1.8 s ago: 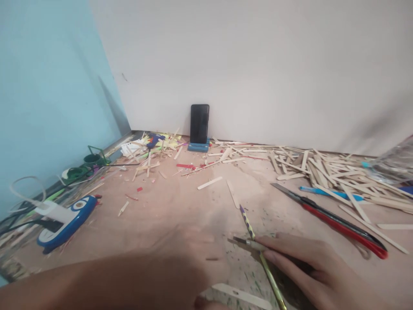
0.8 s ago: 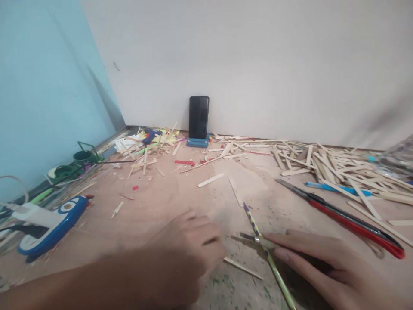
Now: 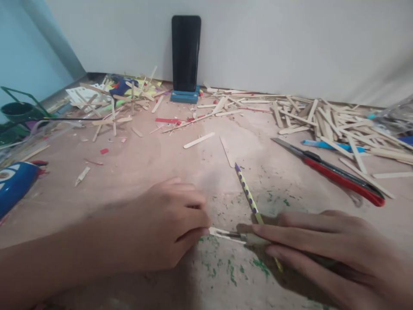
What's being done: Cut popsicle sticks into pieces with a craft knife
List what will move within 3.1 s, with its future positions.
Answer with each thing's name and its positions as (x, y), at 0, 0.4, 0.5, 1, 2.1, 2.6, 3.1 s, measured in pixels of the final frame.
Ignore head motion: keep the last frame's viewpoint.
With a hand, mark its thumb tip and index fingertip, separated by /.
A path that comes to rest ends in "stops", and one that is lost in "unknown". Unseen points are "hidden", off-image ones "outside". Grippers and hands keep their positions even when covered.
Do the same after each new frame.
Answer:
wooden-handled craft knife: (284, 248) (272, 242) (271, 241) (269, 243) (273, 246) stops
left hand: (206, 221)/(201, 239) (204, 220)/(199, 240) (204, 219)/(199, 240) (203, 219)/(197, 243) (201, 219)/(197, 245) (199, 223)/(195, 244) (208, 289)/(195, 283)
right hand: (269, 250)/(236, 223) (256, 244)/(229, 224) (253, 242)/(228, 225) (254, 244)/(228, 230) (255, 250)/(232, 234) (261, 247)/(233, 229) (259, 248)/(234, 234)

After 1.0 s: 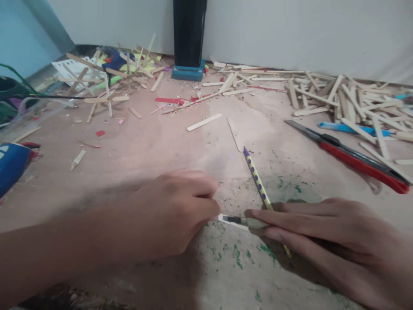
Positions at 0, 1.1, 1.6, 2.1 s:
left hand: (210, 205)/(203, 229) (207, 205)/(203, 230) (205, 209)/(201, 230) (215, 274)/(200, 267)

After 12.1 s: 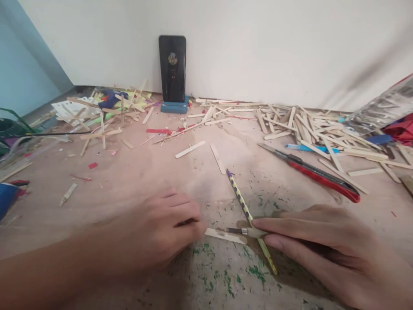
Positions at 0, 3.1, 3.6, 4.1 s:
wooden-handled craft knife: (287, 239) hidden (315, 171) (315, 171)
popsicle stick with a cut slot: (223, 235) (169, 127) (168, 139) (182, 148)
plain popsicle stick: (217, 158) hidden hidden (207, 152)
left hand: (197, 224)/(204, 232) (176, 137)/(165, 153) (169, 148)/(166, 160) (173, 162)/(176, 169)

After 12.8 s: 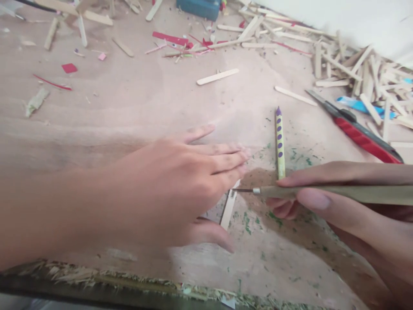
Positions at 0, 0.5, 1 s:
wooden-handled craft knife: (336, 195) (344, 195) (354, 194)

